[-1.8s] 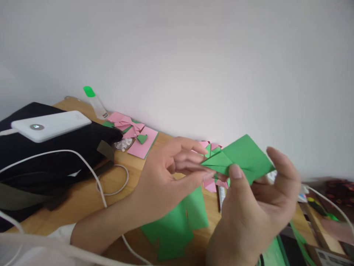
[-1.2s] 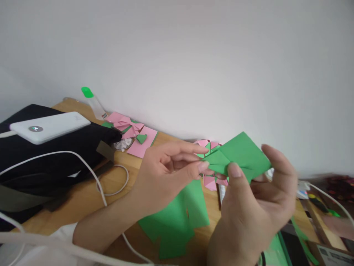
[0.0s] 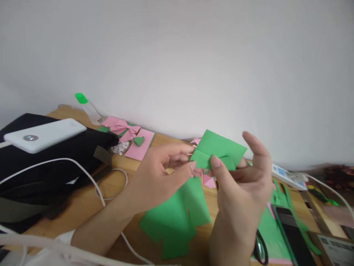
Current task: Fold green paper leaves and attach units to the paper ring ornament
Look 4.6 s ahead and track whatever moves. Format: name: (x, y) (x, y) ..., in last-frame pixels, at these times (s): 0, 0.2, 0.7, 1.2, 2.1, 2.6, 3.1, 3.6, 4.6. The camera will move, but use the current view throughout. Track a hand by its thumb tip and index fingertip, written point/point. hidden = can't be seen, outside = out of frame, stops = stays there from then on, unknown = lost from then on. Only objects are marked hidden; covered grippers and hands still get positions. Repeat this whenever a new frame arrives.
folded green paper piece: (218, 151) (213, 152) (212, 144) (215, 147) (220, 151) (216, 151) (207, 145) (230, 146) (233, 148)
left hand: (200, 164)/(206, 154) (205, 166)/(212, 164) (199, 157)/(207, 156) (205, 165)/(210, 162) (209, 168)/(216, 163) (211, 170)/(208, 151) (208, 166)/(204, 150) (208, 167)/(202, 150) (211, 180)/(208, 153)
right hand: (212, 157)/(242, 133) (207, 157)/(236, 131) (200, 159)/(204, 164) (229, 156)/(234, 162) (220, 158)/(212, 175) (213, 158)/(206, 177) (251, 159)/(230, 164) (229, 161)/(220, 182) (237, 156)/(226, 175)

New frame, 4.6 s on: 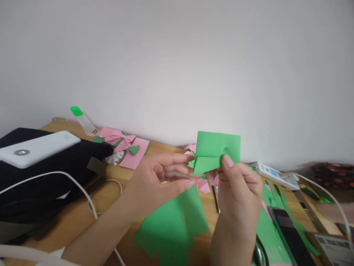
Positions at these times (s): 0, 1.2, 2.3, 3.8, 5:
folded green paper piece: (217, 151) (186, 170) (192, 157) (202, 162) (199, 162)
left hand: (199, 182)/(197, 158) (185, 161)/(183, 145) (186, 169)/(191, 149) (182, 165)/(198, 163) (190, 172)/(193, 166)
right hand: (221, 158)/(213, 177) (201, 167)/(195, 159) (201, 176)/(194, 166) (214, 176)/(212, 174) (209, 173)/(220, 151)

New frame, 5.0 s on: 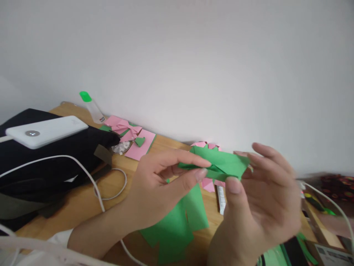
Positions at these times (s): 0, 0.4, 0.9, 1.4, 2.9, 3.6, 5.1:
folded green paper piece: (217, 163) (213, 165) (213, 165) (212, 165) (223, 164) (227, 168) (206, 154)
left hand: (206, 173)/(212, 167) (206, 172)/(214, 167) (202, 171)/(214, 166) (202, 170)/(214, 169) (196, 154)/(207, 151) (202, 159)/(206, 170) (203, 170)/(208, 160)
right hand: (225, 175)/(246, 154) (222, 171)/(237, 164) (218, 170)/(231, 163) (218, 170)/(231, 165) (226, 165)/(242, 149) (226, 172)/(258, 158) (204, 167)/(207, 175)

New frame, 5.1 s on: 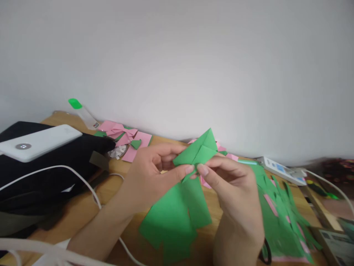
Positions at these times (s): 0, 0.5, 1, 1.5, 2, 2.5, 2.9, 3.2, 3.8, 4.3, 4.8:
folded green paper piece: (198, 151) (197, 154) (198, 156) (193, 161) (194, 158) (205, 154) (210, 153) (210, 155) (198, 165) (198, 164) (199, 166)
left hand: (196, 168)/(199, 158) (194, 168)/(196, 159) (193, 170)/(196, 165) (188, 173)/(193, 161) (195, 169)/(194, 150) (194, 166)/(189, 148) (193, 165)/(187, 150) (191, 166)/(189, 157) (194, 164)/(193, 176) (189, 159)/(192, 168) (190, 160)/(194, 170)
right hand: (197, 165)/(201, 173) (202, 162)/(206, 168) (210, 159)/(213, 162) (201, 167)/(203, 177) (191, 165)/(192, 179) (204, 162)/(203, 173) unknown

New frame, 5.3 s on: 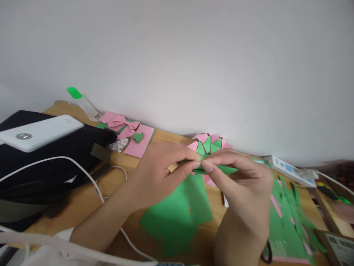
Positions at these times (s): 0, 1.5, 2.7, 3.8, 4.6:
folded green paper piece: (206, 167) (196, 161) (193, 165) (195, 183) (185, 169)
left hand: (196, 161)/(199, 170) (182, 150)/(187, 153) (189, 150)/(191, 158) (197, 168)/(190, 176) (187, 160)/(178, 170)
right hand: (204, 163)/(205, 165) (219, 165)/(220, 169) (205, 164)/(199, 164) (197, 168)/(194, 172) (187, 155)/(189, 160)

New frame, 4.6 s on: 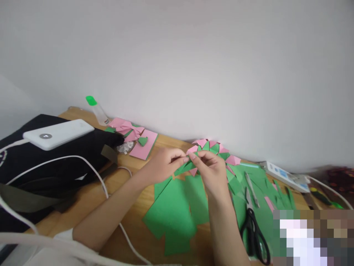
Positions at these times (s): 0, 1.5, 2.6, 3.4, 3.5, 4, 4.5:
folded green paper piece: (187, 166) (192, 161) (192, 159) (189, 157) (188, 159) (192, 153) (193, 153)
left hand: (188, 158)/(180, 168) (188, 157)/(183, 168) (187, 153)/(181, 171) (187, 154)/(184, 160) (189, 154)/(184, 160) (186, 154)/(181, 148) (184, 150)/(180, 151)
right hand: (188, 154)/(190, 159) (191, 158)/(191, 161) (200, 155)/(194, 166) (197, 160)/(192, 152) (196, 160)/(191, 153) (202, 152)/(201, 148) (202, 151)/(202, 153)

